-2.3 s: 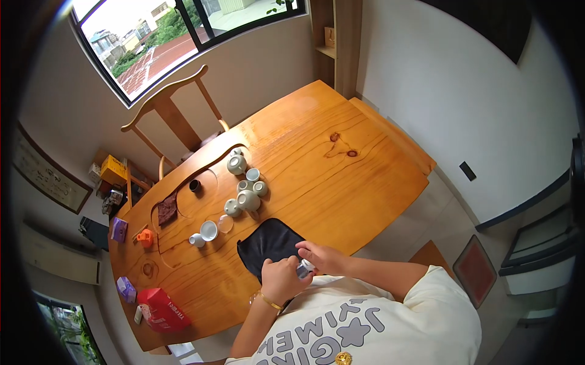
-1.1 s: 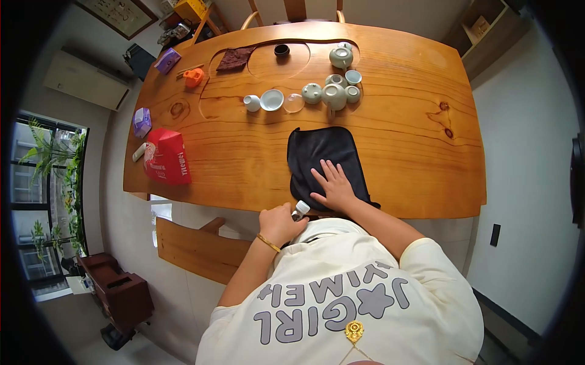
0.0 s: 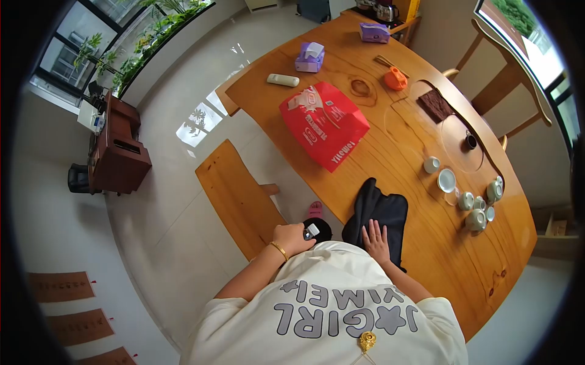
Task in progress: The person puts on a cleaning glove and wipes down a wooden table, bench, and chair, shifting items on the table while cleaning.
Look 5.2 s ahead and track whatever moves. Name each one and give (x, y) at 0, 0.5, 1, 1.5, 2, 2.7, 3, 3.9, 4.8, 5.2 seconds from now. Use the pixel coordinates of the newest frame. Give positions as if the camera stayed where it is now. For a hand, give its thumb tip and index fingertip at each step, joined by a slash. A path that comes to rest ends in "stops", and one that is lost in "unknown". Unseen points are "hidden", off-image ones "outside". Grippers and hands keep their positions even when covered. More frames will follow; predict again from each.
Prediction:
black and pink cleaning cloth: (379, 219) (321, 182) (321, 177) (315, 176) (283, 135) (251, 95) (240, 82) (246, 72) (168, 79) (146, 75)
clear plastic water bottle: (309, 233) (256, 189) (265, 185) (236, 115) (233, 108) (210, 101) (187, 89) (172, 147) (140, 113) (141, 81)
red printed bag: (324, 124) (324, 124) (324, 124) (324, 124) (312, 98) (297, 92) (296, 85) stops
left hand: (313, 242)/(300, 235) (261, 196)/(249, 194) (268, 193)/(258, 188) (238, 119)/(233, 118) (233, 112)/(228, 111) (212, 102)/(207, 104) (195, 82)/(191, 85) (175, 143)/(174, 152) (140, 104)/(145, 107) (144, 73)/(146, 77)
right hand: (362, 244)/(365, 226) (308, 201)/(301, 186) (312, 195)/(313, 174) (309, 187)/(309, 173) (271, 147)/(269, 136) (246, 109)/(248, 98) (241, 83)/(248, 75) (239, 74)/(246, 77) (167, 75)/(171, 79) (150, 73)/(150, 75)

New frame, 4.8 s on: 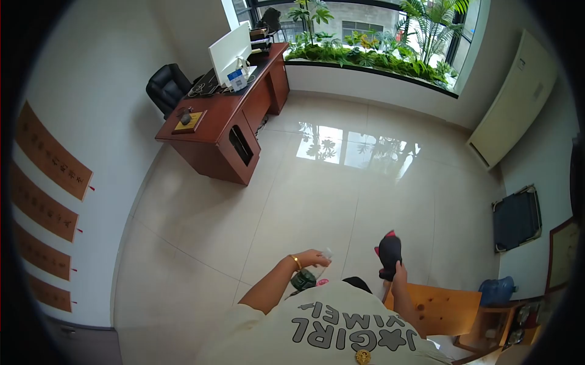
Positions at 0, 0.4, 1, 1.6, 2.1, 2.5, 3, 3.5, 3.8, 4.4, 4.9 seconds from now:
black and pink cleaning cloth: (389, 253) (382, 219) (446, 171) (480, 161) (517, 230) (507, 283) (421, 283) (445, 326) (468, 323) (444, 307) (390, 321)
clear plastic water bottle: (313, 270) (369, 221) (458, 176) (486, 163) (508, 194) (519, 240) (499, 256) (496, 254) (494, 254) (486, 262) (483, 258)
left hand: (329, 264)/(326, 263) (388, 220)/(379, 220) (460, 181)/(455, 178) (486, 168)/(488, 170) (505, 195)/(510, 200) (516, 241)/(518, 245) (492, 257)/(492, 260) (491, 256)/(492, 257) (488, 255)/(489, 257) (481, 261)/(482, 264) (476, 255)/(476, 259)
right hand: (399, 261)/(393, 261) (392, 230)/(386, 226) (452, 193)/(442, 189) (476, 183)/(472, 178) (521, 223)/(521, 232) (510, 279)/(510, 282) (417, 294)/(413, 294) (446, 327)/(445, 336) (475, 320)/(476, 325) (450, 301)/(447, 311) (387, 330)/(376, 332)

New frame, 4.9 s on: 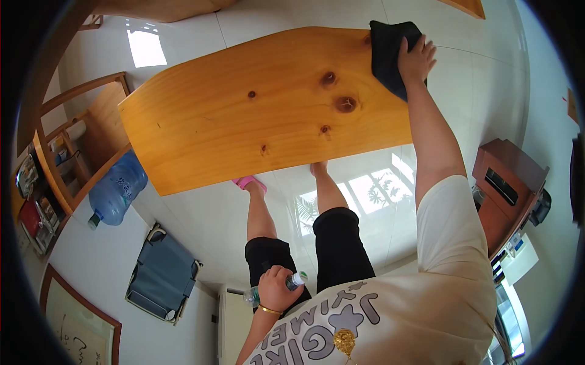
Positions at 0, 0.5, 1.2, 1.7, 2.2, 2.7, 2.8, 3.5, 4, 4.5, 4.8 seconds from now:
black and pink cleaning cloth: (395, 57) (261, 81) (414, 123) (348, 125) (188, 264) (221, 296) (253, 288) (379, 296) (400, 287) (457, 264) (467, 235)
clear plastic water bottle: (276, 288) (272, 288) (271, 300) (257, 314) (223, 337) (188, 347) (198, 355) (367, 319) (456, 282) (517, 236) (533, 194)
left hand: (300, 282)/(291, 276) (294, 282)/(284, 276) (296, 290)/(285, 286) (279, 306)/(269, 301) (235, 338)/(226, 333) (200, 355)/(188, 342) (212, 364)/(197, 350) (359, 325)/(362, 318) (421, 285)/(423, 276) (513, 246)/(517, 230) (531, 207)/(532, 185)
right hand: (401, 39)/(423, 34) (211, 88)/(221, 52) (395, 133)/(406, 113) (305, 133)/(313, 109) (186, 261)/(192, 257) (231, 303)/(231, 296) (265, 297)/(264, 290) (376, 299)/(377, 293) (398, 293)/(397, 289) (459, 265)/(455, 263) (467, 241)/(463, 239)

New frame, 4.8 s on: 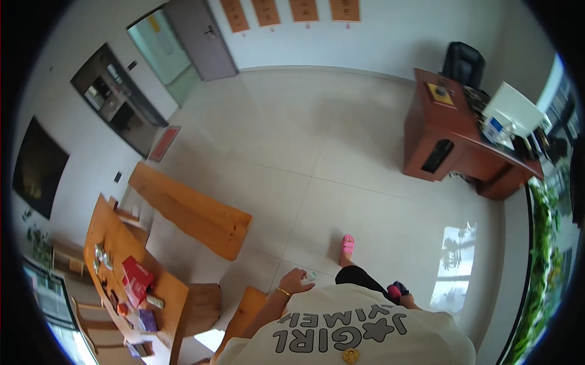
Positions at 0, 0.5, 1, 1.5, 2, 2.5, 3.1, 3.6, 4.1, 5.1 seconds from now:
black and pink cleaning cloth: (397, 291) (373, 193) (303, 149) (310, 125) (267, 105) (221, 93) (191, 99) (173, 103) (129, 110) (98, 125)
clear plastic water bottle: (307, 277) (273, 264) (245, 209) (225, 164) (211, 148) (186, 139) (165, 132) (156, 134) (142, 142) (127, 148)
left hand: (312, 284)/(303, 274) (274, 252)/(268, 256) (279, 235)/(280, 245) (223, 151)/(223, 161) (213, 141)/(214, 149) (198, 136)/(199, 139) (162, 127)/(163, 134) (153, 132)/(157, 136) (140, 140)/(143, 143) (124, 151)/(127, 151)
right hand: (398, 295)/(401, 294) (371, 190)/(374, 188) (302, 132)/(309, 139) (307, 133)/(308, 133) (267, 102)/(269, 104) (221, 93)/(224, 94) (196, 98)/(200, 97) (168, 104)/(172, 104) (129, 105)/(128, 109) (97, 127)/(96, 127)

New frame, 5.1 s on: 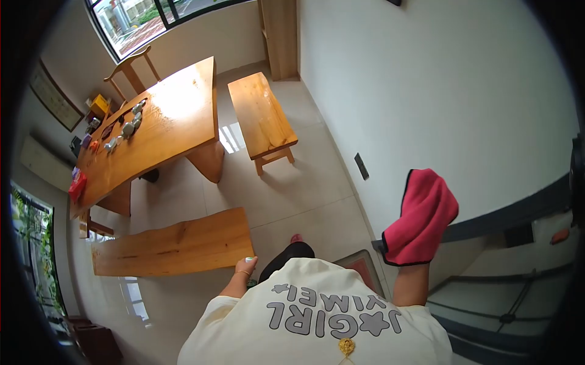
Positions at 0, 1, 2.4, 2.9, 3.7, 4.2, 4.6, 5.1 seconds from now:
black and pink cleaning cloth: (420, 217) (350, 47) (278, 7) (251, 3) (202, 11) (167, 28) (136, 36) (138, 50)
clear plastic water bottle: (250, 271) (275, 152) (257, 72) (248, 50) (201, 34) (184, 47) (166, 49) (153, 59)
left hand: (257, 258)/(253, 264) (276, 137)/(274, 147) (251, 67)/(253, 71) (243, 47)/(244, 52) (198, 31)/(198, 35) (181, 46)/(182, 49) (163, 50)/(163, 51) (150, 60)/(150, 61)
right hand: (412, 203)/(417, 199) (344, 45)/(344, 41) (271, 8)/(273, 7) (247, 5)/(248, 4) (199, 13)/(200, 12) (164, 29)/(164, 29) (132, 34)/(130, 34) (143, 47)/(142, 50)

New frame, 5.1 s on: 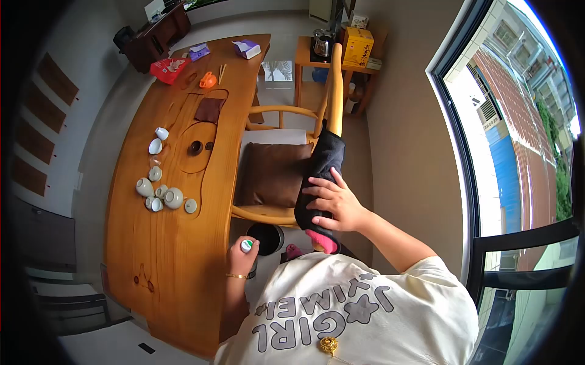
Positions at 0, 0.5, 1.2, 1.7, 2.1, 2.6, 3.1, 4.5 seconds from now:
black and pink cleaning cloth: (319, 187) (333, 76) (347, 92) (332, 57) (328, 60) (322, 82) (313, 87) (261, 113)
clear plastic water bottle: (248, 255) (270, 250) (326, 132) (274, 143) (255, 155) (295, 78) (318, 52) (307, 70)
left hand: (257, 241)/(253, 241) (267, 234)/(264, 233) (332, 125)/(317, 125) (270, 137)/(264, 134) (250, 150)/(242, 148) (297, 72)/(285, 83) (320, 51)/(318, 47) (307, 70)/(306, 71)
right hand: (315, 218)/(312, 208) (327, 76)/(323, 76) (342, 107)/(339, 98) (327, 43)/(328, 47) (338, 41)/(330, 47) (321, 89)/(326, 89) (317, 94)/(318, 96) (251, 115)/(241, 115)

